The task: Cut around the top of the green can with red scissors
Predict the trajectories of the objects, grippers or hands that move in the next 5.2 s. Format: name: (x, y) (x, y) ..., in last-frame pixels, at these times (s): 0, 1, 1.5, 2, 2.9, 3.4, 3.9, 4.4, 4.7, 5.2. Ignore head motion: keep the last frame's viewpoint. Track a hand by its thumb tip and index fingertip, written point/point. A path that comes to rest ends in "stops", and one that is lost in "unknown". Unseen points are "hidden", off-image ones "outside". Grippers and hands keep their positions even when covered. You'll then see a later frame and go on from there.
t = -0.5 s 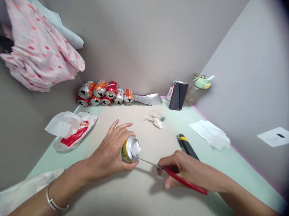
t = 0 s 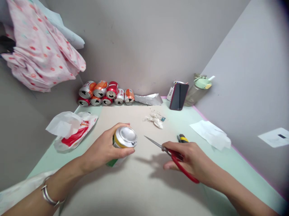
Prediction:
green and yellow can: (123, 142) (126, 148) (128, 149) (130, 149) (132, 152) (132, 152) (133, 153) (133, 153) (132, 152) (135, 157)
red-handled scissors: (171, 154) (169, 169) (170, 171) (165, 173) (164, 175) (164, 176) (164, 178) (167, 176) (165, 175) (172, 177)
left hand: (136, 148)/(132, 131) (137, 162)/(138, 133) (139, 168)/(139, 137) (140, 169)/(139, 138) (141, 170)/(139, 143) (139, 169)/(139, 142) (140, 170)/(139, 142) (141, 172)/(141, 144) (140, 168)/(140, 143) (142, 171)/(141, 147)
right hand: (160, 165)/(168, 158) (157, 185)/(166, 171) (157, 188)/(168, 175) (153, 189)/(163, 174) (151, 193)/(161, 176) (150, 186)/(159, 174) (151, 187)/(159, 177) (154, 194)/(162, 176) (153, 190)/(161, 174) (158, 195)/(171, 180)

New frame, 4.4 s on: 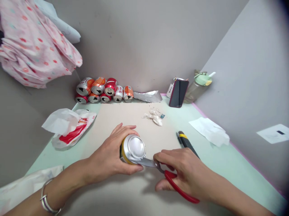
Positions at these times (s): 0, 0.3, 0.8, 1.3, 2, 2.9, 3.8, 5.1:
green and yellow can: (132, 150) (131, 149) (134, 153) (124, 143) (124, 133) (124, 134) (128, 140) (126, 132)
red-handled scissors: (165, 172) (164, 171) (171, 173) (172, 150) (167, 148) (167, 147) (165, 147) (176, 162)
left hand: (140, 168)/(140, 141) (139, 165)/(139, 140) (140, 167)/(140, 144) (135, 149)/(133, 126) (133, 143)/(127, 119) (136, 145)/(127, 121) (139, 149)/(132, 130) (134, 143)/(130, 119)
right hand: (152, 190)/(161, 172) (151, 186)/(159, 170) (157, 191)/(170, 176) (162, 155)/(166, 147) (171, 147)/(164, 138) (172, 145)/(166, 137) (170, 145)/(163, 135) (173, 157)/(160, 171)

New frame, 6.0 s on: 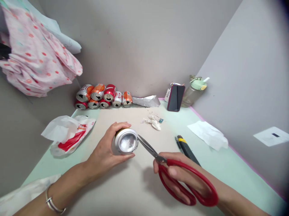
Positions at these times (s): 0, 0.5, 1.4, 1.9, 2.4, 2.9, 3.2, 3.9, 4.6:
green and yellow can: (126, 141) (124, 145) (125, 148) (115, 131) (123, 145) (124, 149) (125, 154) (124, 154) (124, 157)
red-handled scissors: (170, 167) (168, 170) (174, 173) (173, 172) (169, 174) (170, 176) (172, 178) (176, 181) (172, 178)
left hand: (134, 152)/(130, 127) (132, 154)/(131, 131) (131, 157)/(131, 137) (126, 139)/(116, 121) (133, 150)/(129, 133) (136, 158)/(131, 140) (138, 163)/(134, 144) (137, 164)/(133, 146) (137, 165)/(135, 147)
right hand: (165, 165)/(155, 178) (159, 181)/(157, 182) (165, 162)/(162, 187) (168, 163)/(162, 183) (163, 190)/(155, 177) (161, 195)/(166, 186) (161, 198)/(163, 187) (169, 202)/(166, 188) (160, 194)/(167, 190)

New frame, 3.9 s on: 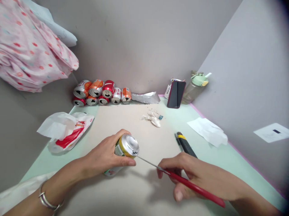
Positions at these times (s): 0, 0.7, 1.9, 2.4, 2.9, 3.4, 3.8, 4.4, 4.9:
green and yellow can: (123, 151) (123, 153) (118, 158) (119, 144) (119, 147) (119, 149) (120, 153) (117, 157) (118, 165)
red-handled scissors: (175, 177) (171, 175) (166, 169) (160, 163) (164, 165) (166, 167) (165, 171) (165, 171) (169, 174)
left hand: (135, 161)/(132, 142) (136, 161)/(133, 144) (137, 158)/(132, 148) (132, 146)/(127, 136) (135, 149)/(129, 139) (135, 151)/(131, 139) (135, 155)/(132, 142) (135, 156)/(130, 144) (136, 159)/(133, 148)
right hand: (168, 199)/(165, 184) (159, 191)/(167, 186) (157, 185)/(151, 168) (157, 161)/(147, 157) (156, 169)/(148, 164) (158, 171)/(149, 162) (156, 184)/(151, 176) (155, 182)/(149, 175) (158, 181)/(165, 188)

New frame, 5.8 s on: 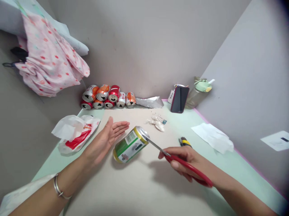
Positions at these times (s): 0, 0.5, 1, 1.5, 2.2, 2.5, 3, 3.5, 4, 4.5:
green and yellow can: (130, 145) (128, 147) (123, 161) (122, 159) (118, 167) (118, 161) (122, 150) (116, 134) (120, 142) (119, 142)
red-handled scissors: (173, 158) (172, 162) (172, 170) (171, 174) (173, 174) (170, 172) (164, 164) (172, 156) (157, 158) (157, 157)
left hand: (115, 117)/(129, 124) (124, 127)/(128, 124) (134, 146)/(138, 145) (134, 153)/(136, 144) (135, 152)/(136, 151) (137, 152)/(133, 147) (135, 148)/(129, 139) (127, 131)/(117, 122) (130, 131)/(122, 125) (129, 130)/(122, 124)
right hand: (167, 162)/(159, 163) (165, 166)/(156, 164) (164, 178)/(154, 172) (163, 185)/(153, 174) (166, 187)/(156, 179) (160, 178)/(171, 182) (166, 166)/(160, 163) (162, 159)/(160, 156) (159, 159)/(158, 158) (177, 106)/(183, 100)

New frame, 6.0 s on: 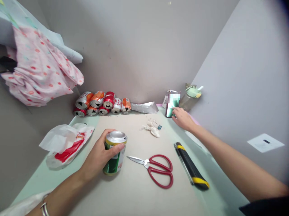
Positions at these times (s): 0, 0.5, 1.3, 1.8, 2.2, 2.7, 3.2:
green and yellow can: (115, 154) (114, 154) (115, 154) (115, 154) (115, 156) (115, 163) (115, 167)
left hand: (125, 140)/(118, 134) (125, 140)/(118, 134) (125, 141)/(119, 135) (126, 141)/(119, 135) (127, 142)/(120, 136) (122, 150)/(126, 140) (122, 152)/(128, 142)
right hand: (170, 116)/(169, 111) (173, 116)/(174, 111) (172, 119)/(172, 115) (173, 120)/(173, 115) (172, 121)/(171, 121) (160, 172)/(151, 169) (160, 170)/(150, 160)

